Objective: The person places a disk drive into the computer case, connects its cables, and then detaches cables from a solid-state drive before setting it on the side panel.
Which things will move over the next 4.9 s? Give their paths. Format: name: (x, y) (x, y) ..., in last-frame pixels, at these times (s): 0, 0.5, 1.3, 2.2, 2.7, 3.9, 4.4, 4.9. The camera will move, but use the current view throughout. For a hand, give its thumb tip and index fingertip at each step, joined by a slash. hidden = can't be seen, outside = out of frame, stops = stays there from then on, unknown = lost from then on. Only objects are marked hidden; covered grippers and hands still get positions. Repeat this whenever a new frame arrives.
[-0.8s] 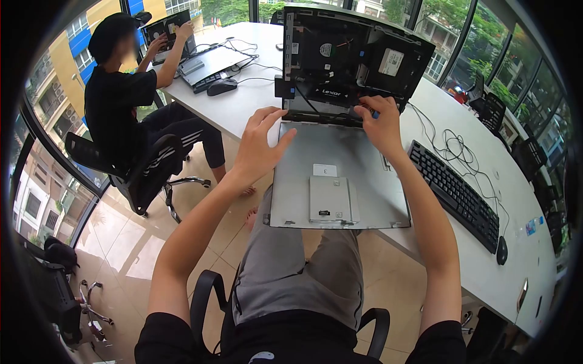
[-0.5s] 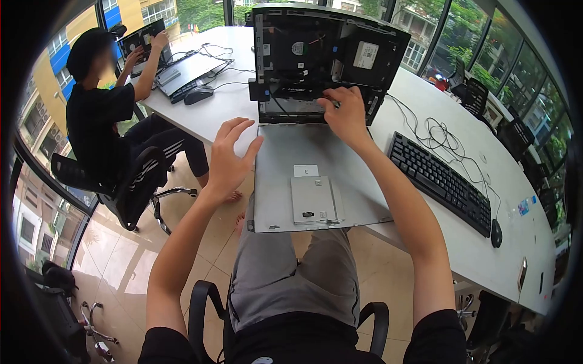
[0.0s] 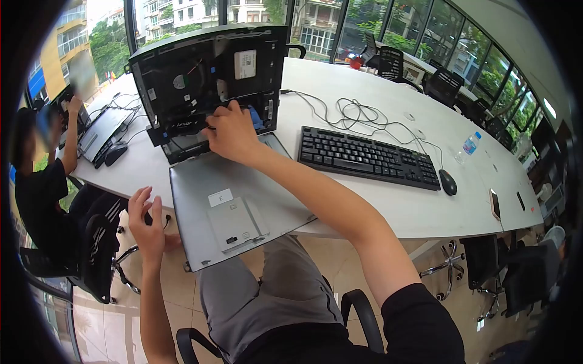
left hand: (155, 200)/(150, 189) (173, 244)/(171, 236) (224, 258)/(226, 255) stops
right hand: (208, 133)/(211, 123) (221, 144)/(223, 113) (266, 174)/(284, 183) (265, 183)/(275, 183) (265, 184)/(276, 184) (265, 183)/(278, 185) (265, 184)/(277, 185) (265, 184)/(272, 182)

